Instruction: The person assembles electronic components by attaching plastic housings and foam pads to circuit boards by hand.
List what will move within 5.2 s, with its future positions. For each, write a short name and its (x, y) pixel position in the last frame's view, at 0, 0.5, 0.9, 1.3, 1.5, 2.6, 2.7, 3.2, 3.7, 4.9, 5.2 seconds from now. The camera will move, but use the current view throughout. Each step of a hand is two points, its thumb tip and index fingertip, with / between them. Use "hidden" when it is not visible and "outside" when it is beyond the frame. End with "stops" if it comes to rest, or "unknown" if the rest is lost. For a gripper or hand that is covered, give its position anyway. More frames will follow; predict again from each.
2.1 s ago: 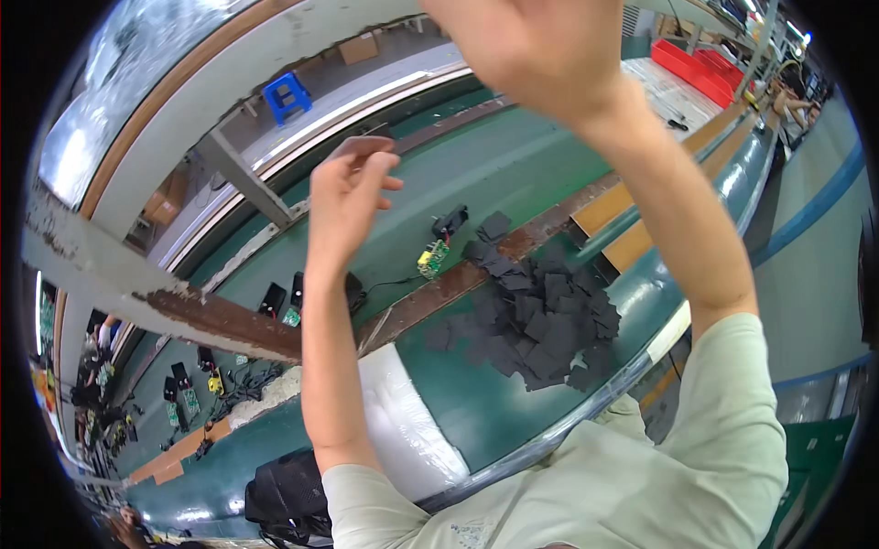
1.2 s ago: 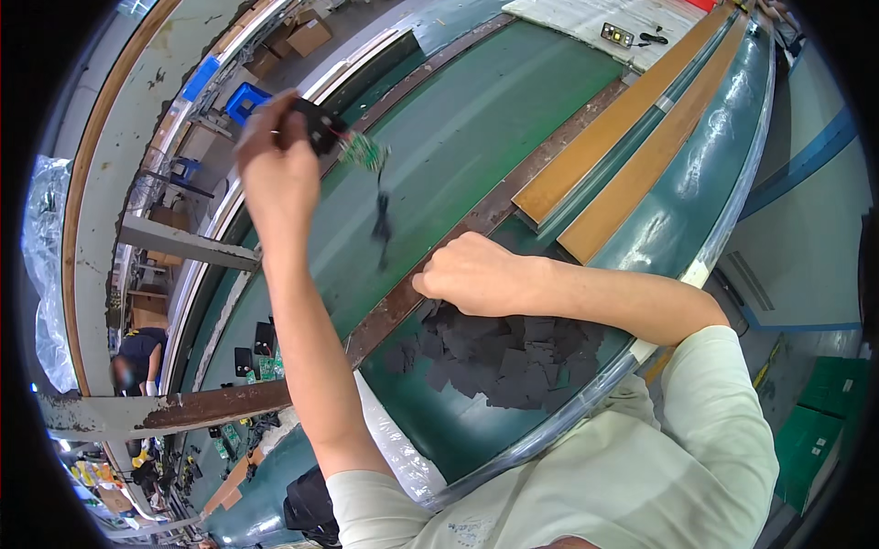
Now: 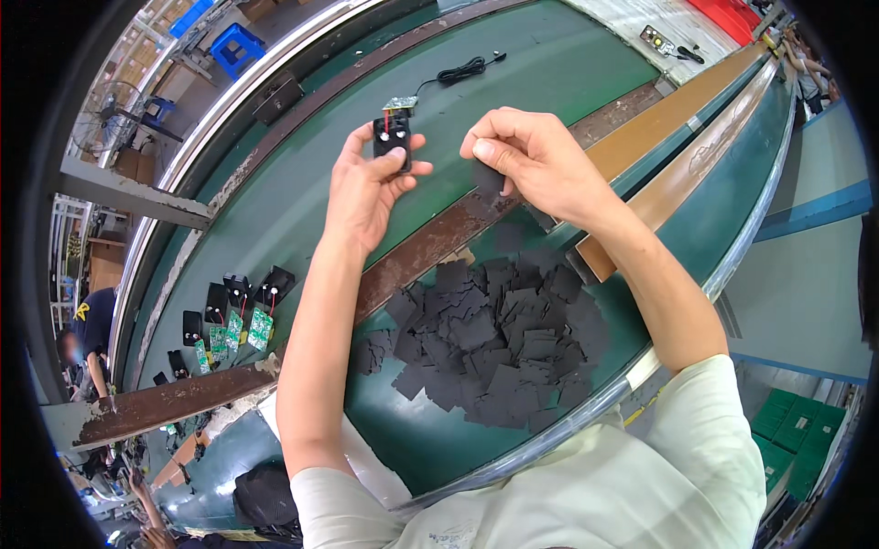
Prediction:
black adapter housing with wired circuit board: (394, 132) (445, 134) (475, 164) (450, 163) (450, 164) (437, 138) (448, 138) (457, 140) (637, 19) (662, 174) (662, 174)
black adapter housing with wired circuit board: (268, 305) (268, 305) (268, 305) (268, 305) (268, 305) (268, 305) (268, 305) (268, 305) (268, 305) (398, 124) (424, 138)
black square foam pad: (489, 177) (469, 159) (461, 188) hidden hidden hidden hidden hidden hidden hidden hidden
black square foam pad: hidden hidden hidden hidden hidden hidden hidden hidden hidden (450, 234) (482, 138)
left hand: (395, 148)/(388, 126) (450, 161)/(442, 123) (471, 164)/(470, 148) (438, 149)/(430, 129) (426, 142)/(420, 118) (415, 137)/(406, 108) (417, 135)/(422, 108) (435, 141)/(440, 108) (425, 192)/(420, 137) (374, 143)/(376, 136) (431, 161)/(423, 127)
right hand: (471, 143)/(469, 154) (471, 144)/(477, 146) (494, 100)/(502, 108) (470, 138)/(468, 177) (465, 134)/(457, 176) (438, 176)/(445, 106) (439, 169)/(443, 101) (448, 163)/(454, 99) (620, 39)/outside (445, 228)/(451, 215) (483, 126)/(493, 129)

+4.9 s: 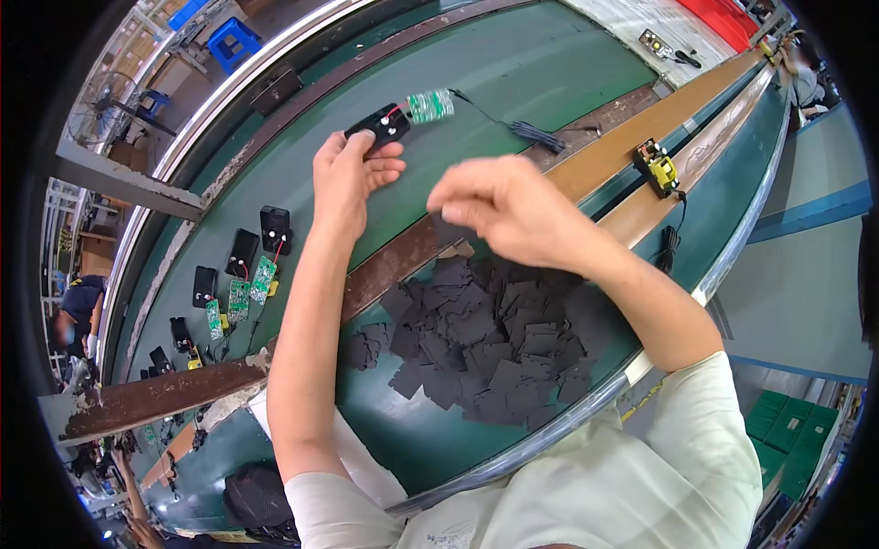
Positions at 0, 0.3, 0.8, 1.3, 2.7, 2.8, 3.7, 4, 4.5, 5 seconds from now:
black adapter housing with wired circuit board: (398, 118) (428, 130) (457, 144) (462, 152) (473, 117) (589, 33) (639, 186) stops
black adapter housing with wired circuit board: (271, 251) (271, 251) (271, 251) (271, 251) (271, 251) (273, 231) (310, 81) (389, 125) (460, 137) (490, 164)
black square foam pad: (450, 226) (485, 132) (451, 163) hidden hidden hidden hidden hidden hidden hidden
black square foam pad: hidden hidden hidden hidden hidden hidden hidden (451, 225) (472, 151) (475, 184)
left hand: (375, 136)/(376, 129) (433, 154)/(425, 120) (472, 153)/(466, 130) (446, 137)/(440, 120) (430, 135)/(436, 100) (369, 147)/(386, 101) (264, 69)/(258, 71) (357, 132)/(362, 124) (465, 158)/(454, 117) (482, 159)/(480, 138)
right hand: (445, 220)/(451, 208) (486, 120)/(496, 123) (471, 118)/(483, 118) (474, 121)/(468, 166) (457, 131)/(453, 76) (561, 50)/(569, 16) (510, 224)/(513, 203) (446, 225)/(443, 213) (484, 129)/(466, 122) (513, 93)/(510, 80)

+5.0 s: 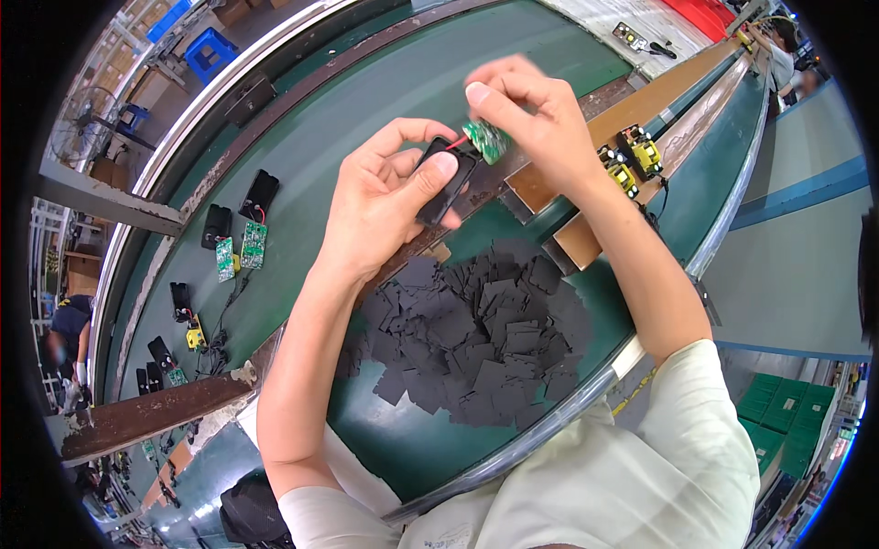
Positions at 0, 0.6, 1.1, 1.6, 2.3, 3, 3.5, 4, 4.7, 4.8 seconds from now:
black adapter housing with wired circuit board: (460, 165) (423, 145) (403, 135) (683, 26) (612, 175) stops
black adapter housing with wired circuit board: (257, 220) (257, 220) (257, 220) (257, 220) (326, 124) (390, 114) (467, 169) (444, 151) (447, 156) (441, 165)
black adapter housing with wired circuit board: (187, 316) (187, 316) (187, 316) (187, 316) (210, 275) (306, 181) stops
black adapter housing with wired circuit board: (221, 242) (221, 242) (221, 242) (221, 242) (222, 231) (343, 140) stops
black square foam pad: hidden hidden hidden hidden hidden (445, 143) (452, 190) (416, 164) (419, 170) (418, 181)
left hand: (452, 160)/(450, 140) (404, 144)/(394, 120) (395, 133)/(384, 110) (340, 142)/(307, 98) (343, 100)/(326, 101) (402, 142)/(391, 96) (458, 164)/(463, 145) (431, 151)/(427, 127) (419, 161)/(424, 127) (422, 173)/(428, 141)
right hand: (480, 91)/(478, 79) (415, 150)/(434, 130) (419, 152)/(420, 99) (646, 36)/(652, 7) (438, 250)/(461, 237) (451, 126)/(453, 131) (478, 87)/(476, 106) (468, 85)/(460, 125) (453, 117)/(480, 115) (447, 129)/(476, 122)

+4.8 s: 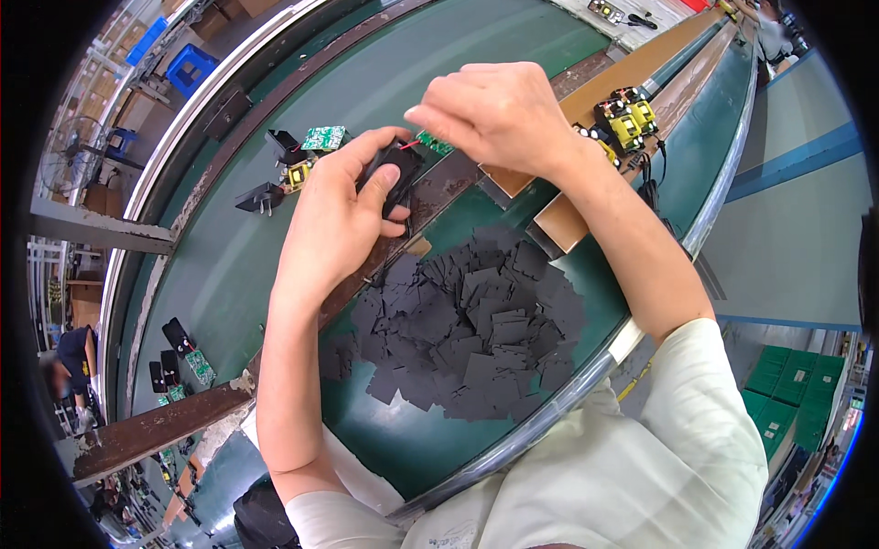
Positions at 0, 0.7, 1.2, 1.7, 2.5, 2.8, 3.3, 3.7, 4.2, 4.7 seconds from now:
black adapter housing with wired circuit board: (408, 156) (390, 144) (390, 137) (418, 151) (386, 141) (409, 126) (493, 13) (551, 185) (599, 144) (599, 144)
black adapter housing with wired circuit board: (279, 187) (279, 187) (279, 187) (279, 187) (279, 187) (279, 187) (279, 187) (322, 146) (339, 134) (306, 127)
black square foam pad: (393, 174) (390, 151) (390, 153) hidden hidden hidden hidden hidden hidden hidden
left hand: (394, 167)/(400, 133) (393, 145)/(391, 107) (399, 141)/(393, 105) (422, 166)/(421, 140) (369, 134)/(356, 109) (406, 156)/(382, 109) (291, 131)/(288, 110) (288, 146)/(290, 142) (311, 140)/(308, 143) (314, 138)/(313, 117)
right hand: (415, 119)/(445, 108) (418, 139)/(410, 120) (406, 141)/(416, 129) (428, 99)/(440, 115) (382, 152)/(404, 122) (393, 136)/(407, 95) (504, 15)/outside (550, 188)/(553, 138) (426, 244)/(454, 224) (411, 209)/(410, 213)

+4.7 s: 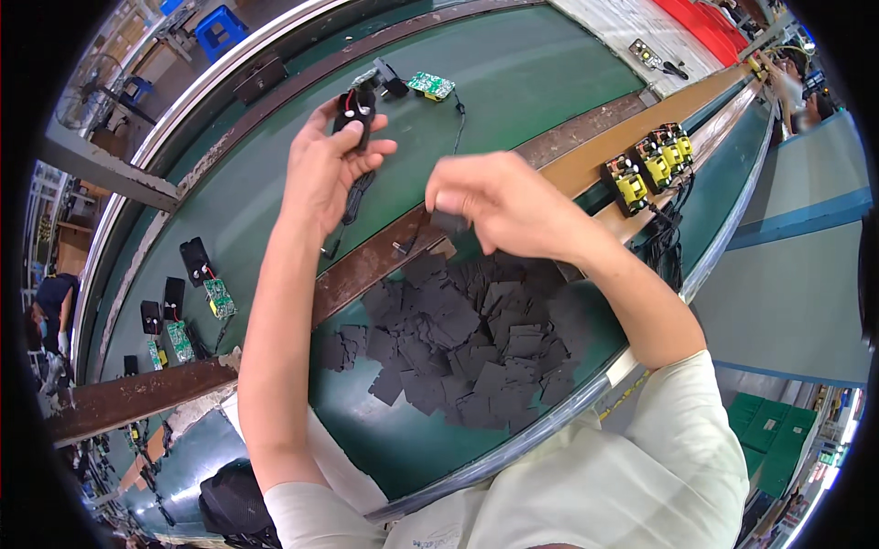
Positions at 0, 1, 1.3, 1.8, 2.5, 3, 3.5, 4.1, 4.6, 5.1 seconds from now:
black adapter housing with wired circuit board: (357, 107) (445, 148) (442, 133) (448, 84) (607, 201) (633, 179) (653, 161) stops
black adapter housing with wired circuit board: (416, 86) (416, 86) (416, 86) (416, 86) (416, 86) (356, 93) (395, 132) (447, 94) (534, 139) (515, 132)
black square foam pad: hidden hidden hidden hidden hidden hidden hidden (480, 136) (467, 165) hidden
left hand: (353, 122)/(353, 102) (416, 120)/(413, 98) (416, 133)/(409, 109) (420, 106)/(400, 52) (384, 88)/(394, 62) (347, 104)/(336, 95) (359, 105)/(360, 107) (415, 127)/(410, 98) (481, 139)/(486, 128) (432, 123)/(426, 99)
right hand: (444, 211)/(441, 215) (451, 135)/(440, 168) (432, 146)/(444, 117) (453, 120)/(437, 69) (595, 212)/(608, 176) (567, 170)/(588, 156) (424, 261)/(446, 253) (484, 128)/(473, 122) (510, 85)/(503, 93) (465, 134)/(461, 165)

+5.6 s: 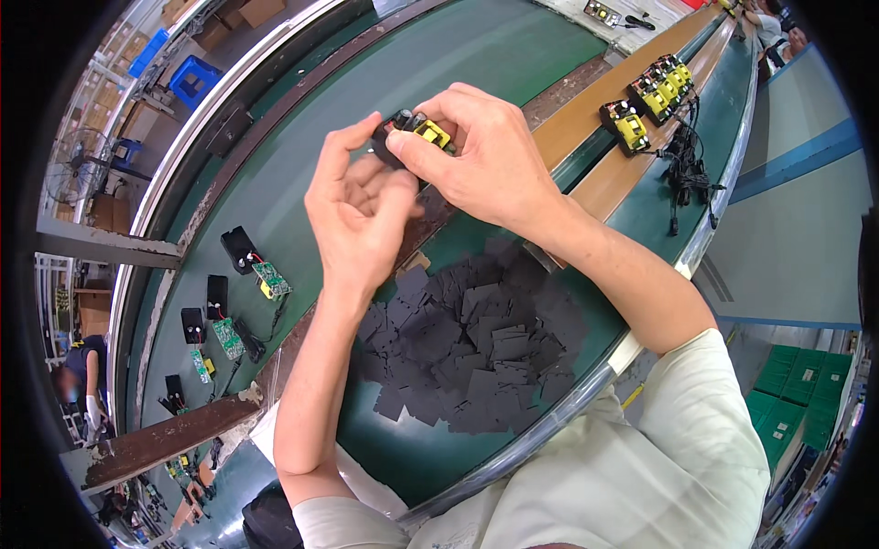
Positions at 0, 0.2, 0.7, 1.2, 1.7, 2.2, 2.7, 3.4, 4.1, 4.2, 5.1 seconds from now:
black adapter housing with wired circuit board: (679, 70) (679, 70) (679, 70) (679, 70) (690, 67) (722, 22) (722, 22) (722, 22) hidden hidden hidden
black adapter housing with wired circuit board: (669, 78) (669, 78) (669, 78) (669, 78) (681, 74) (719, 25) (719, 25) (719, 25) hidden hidden hidden
black adapter housing with wired circuit board: (659, 86) (659, 86) (659, 86) (659, 86) (670, 83) (716, 28) (716, 28) (716, 28) hidden hidden hidden
black adapter housing with wired circuit board: (648, 96) (648, 96) (648, 96) (648, 96) (661, 90) (714, 31) (714, 31) (714, 31) hidden hidden hidden
black adapter housing with wired circuit board: (625, 125) (625, 125) (625, 125) (625, 125) (651, 97) (714, 33) (714, 33) hidden hidden hidden hidden
black adapter housing with wired circuit board: (413, 137) (384, 143) (503, 23) (603, 170) (641, 105) (711, 36) (711, 36) hidden hidden hidden hidden
black adapter housing with wired circuit board: (255, 264) (255, 264) (255, 264) (255, 264) (255, 264) (255, 264) (255, 264) (251, 117) (318, 119) (328, 121) (388, 160)
black square foam pad: hidden hidden hidden hidden hidden hidden hidden hidden (408, 160) (416, 122) (360, 171)
left hand: (405, 160)/(386, 123) (388, 152)/(369, 124) (429, 180)/(422, 155) (449, 223)/(445, 195) (442, 223)/(440, 193) (445, 225)/(442, 193) (294, 151)/(287, 143) (243, 121)/(238, 112) (301, 133)/(313, 117) (323, 135)/(325, 103) (374, 142)/(375, 127)
right hand: (400, 146)/(420, 129) (396, 156)/(398, 116) (483, 46)/(478, 19) (579, 192)/(590, 153) (612, 140)/(616, 126) (634, 66)/(641, 57) (399, 200)/(392, 169) (424, 284)/(408, 266) (406, 155)/(403, 144) (413, 124)/(416, 117) (405, 122)/(401, 161)

